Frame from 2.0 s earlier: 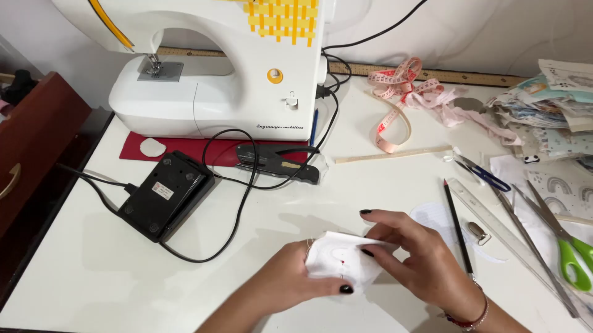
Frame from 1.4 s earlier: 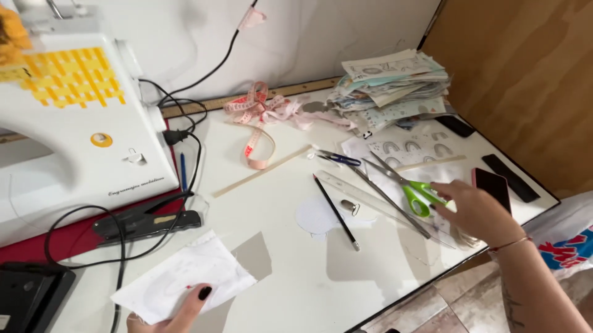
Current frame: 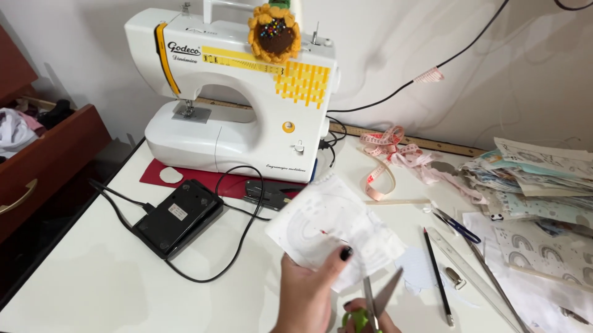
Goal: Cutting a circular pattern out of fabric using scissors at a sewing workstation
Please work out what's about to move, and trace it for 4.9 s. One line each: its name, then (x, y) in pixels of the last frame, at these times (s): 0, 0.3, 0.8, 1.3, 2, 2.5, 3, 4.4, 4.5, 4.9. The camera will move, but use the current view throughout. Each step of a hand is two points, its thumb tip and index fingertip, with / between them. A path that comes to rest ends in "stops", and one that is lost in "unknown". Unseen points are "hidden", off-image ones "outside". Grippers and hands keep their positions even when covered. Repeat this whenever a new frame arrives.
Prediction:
green-handled scissors: (373, 312) (378, 293) (375, 294) (374, 298) (374, 296) (381, 294) (380, 295) (376, 299) stops
left hand: (345, 248)/(330, 221) (348, 246)/(326, 237) (352, 249)/(341, 235) (352, 251)/(343, 237) (353, 255)/(341, 238) (358, 265)/(351, 263) (354, 262)/(341, 239) (350, 259)/(346, 238) (349, 259)/(345, 238) (343, 248)/(340, 241)
right hand: outside/(360, 312) (368, 300)/(351, 289) (354, 323)/(352, 298) (353, 320)/(352, 303) (355, 326)/(350, 318) (362, 323)/(353, 275) (357, 320)/(353, 284) (354, 320)/(355, 315) (354, 318)/(355, 309) (353, 319)/(351, 301)

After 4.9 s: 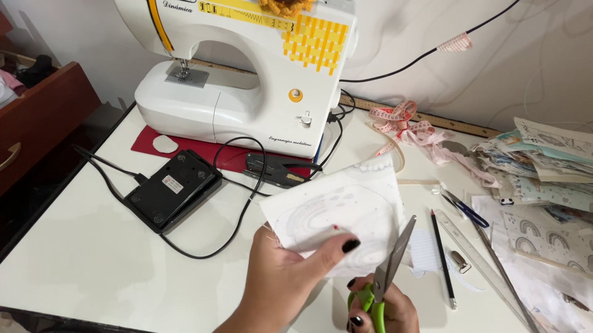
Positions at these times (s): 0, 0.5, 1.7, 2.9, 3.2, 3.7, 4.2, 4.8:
white rainbow-print fabric piece: (339, 216) (346, 232) (343, 236) (346, 252) (345, 252) (336, 247) stops
left hand: (352, 241)/(348, 231) (354, 245)/(345, 222) (350, 245)/(346, 206) (348, 263)/(352, 226) (346, 264)/(352, 224) (337, 262)/(339, 224) (333, 260)/(336, 229) (328, 261)/(337, 233)
right hand: (354, 310)/(352, 290) (360, 311)/(353, 262) (353, 302)/(351, 280) (356, 310)/(357, 274) (361, 313)/(356, 275) (355, 309)/(351, 287) (352, 306)/(351, 295) (350, 308)/(348, 291)

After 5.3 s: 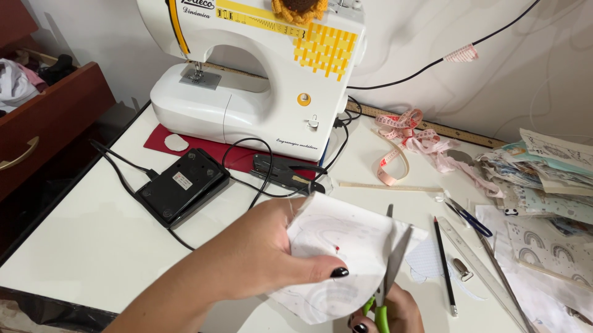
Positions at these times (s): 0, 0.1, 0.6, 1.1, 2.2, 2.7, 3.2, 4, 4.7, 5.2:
white rainbow-print fabric piece: (340, 252) (343, 257) (340, 257) (334, 257) (325, 261) (327, 264) (318, 263) (314, 266) (324, 246) (326, 230)
green-handled scissors: (382, 295) (385, 294) (384, 289) (380, 291) (376, 290) (380, 287) (375, 290) (374, 293) (383, 279) (377, 281)
left hand: (339, 265)/(348, 242) (341, 275)/(349, 252) (336, 272)/(345, 248) (331, 272)/(342, 253) (321, 277)/(335, 263) (322, 283)/(331, 270) (313, 284)/(318, 265) (305, 289)/(305, 266) (281, 231)/(330, 217) (340, 254)/(330, 226)
right hand: (358, 320)/(355, 289) (356, 316)/(354, 277) (359, 310)/(357, 283) (356, 314)/(354, 286) (353, 316)/(347, 276) (361, 316)/(354, 272) (353, 313)/(357, 310) (353, 322)/(358, 310) (362, 303)/(358, 293) (356, 305)/(353, 289)

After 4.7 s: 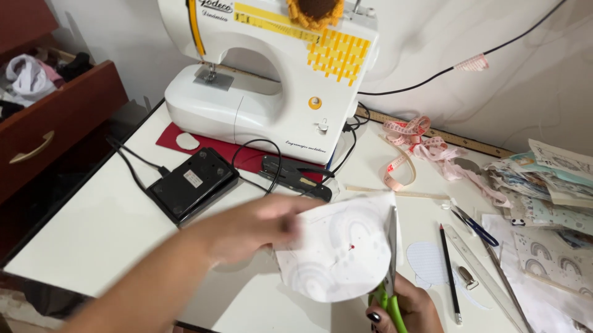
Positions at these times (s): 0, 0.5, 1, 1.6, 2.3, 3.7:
white rainbow-print fabric piece: (337, 246) (336, 231) (335, 230) (346, 251) (347, 252) (347, 244)
green-handled scissors: (390, 283) (385, 285) (388, 310) (392, 296) (393, 297) (399, 329)
left hand: (298, 229)/(341, 219) (350, 255)/(340, 228) (344, 247)/(341, 227) (360, 274)/(357, 258) (361, 277)/(361, 261) (347, 265)/(345, 257)
right hand: (369, 306)/(365, 296) (363, 308)/(360, 292) (357, 327)/(349, 303) (368, 321)/(357, 271) (374, 323)/(359, 284) (354, 329)/(352, 304)

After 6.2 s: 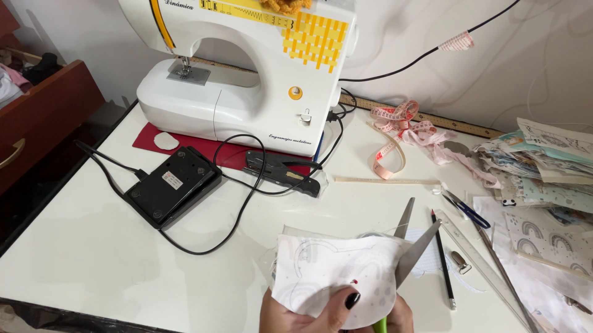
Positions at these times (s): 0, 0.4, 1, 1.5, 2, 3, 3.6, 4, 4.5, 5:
white rainbow-print fabric piece: (339, 272) (335, 266) (325, 246) (330, 229) (333, 237) (328, 231) (329, 231) (334, 234) (336, 240) (333, 244)
green-handled scissors: (396, 285) (390, 289) (378, 292) (375, 287) (380, 279) (376, 287) (370, 294) (369, 297) (372, 292) (370, 293)
left hand: (357, 291)/(347, 268) (349, 289)/(344, 276) (327, 275)/(321, 246) (330, 259)/(319, 231) (340, 261)/(315, 238) (328, 255)/(314, 222) (319, 248)/(333, 213) (319, 251)/(339, 217) (327, 259)/(339, 223) (321, 258)/(338, 229)
right hand: (359, 310)/(363, 286) (357, 306)/(363, 285) (353, 304)/(352, 285) (341, 305)/(344, 267) (348, 304)/(347, 270) (345, 303)/(346, 292) (339, 309)/(343, 308) (342, 317)/(344, 313) (349, 306)/(336, 309) (359, 292)/(335, 296)

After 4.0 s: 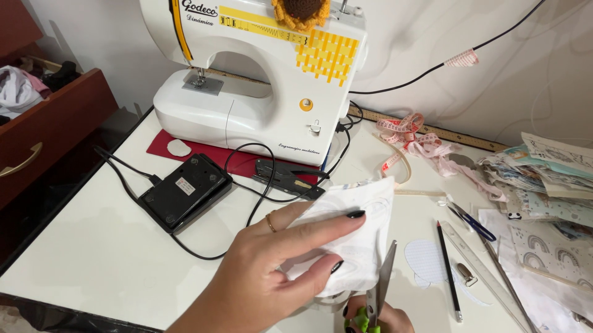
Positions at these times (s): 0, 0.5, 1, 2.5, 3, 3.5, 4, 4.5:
white rainbow-print fabric piece: (347, 240) (348, 246) (346, 249) (347, 238) (352, 243) (355, 245) (346, 244) (334, 236)
green-handled scissors: (374, 306) (379, 300) (376, 301) (369, 300) (367, 302) (364, 300) (365, 319) (362, 312)
left hand: (332, 256)/(353, 223) (339, 264)/(352, 229) (334, 262)/(351, 234) (325, 251)/(362, 216) (329, 253)/(373, 223) (320, 254)/(379, 228) (314, 250)/(364, 232) (315, 253)/(344, 209)
right hand: (348, 325)/(350, 321) (357, 313)/(343, 316) (365, 300)/(342, 304) (346, 325)/(344, 313) (346, 330)/(347, 319) (353, 329)/(349, 322) (346, 332)/(342, 321) (341, 328)/(332, 320)

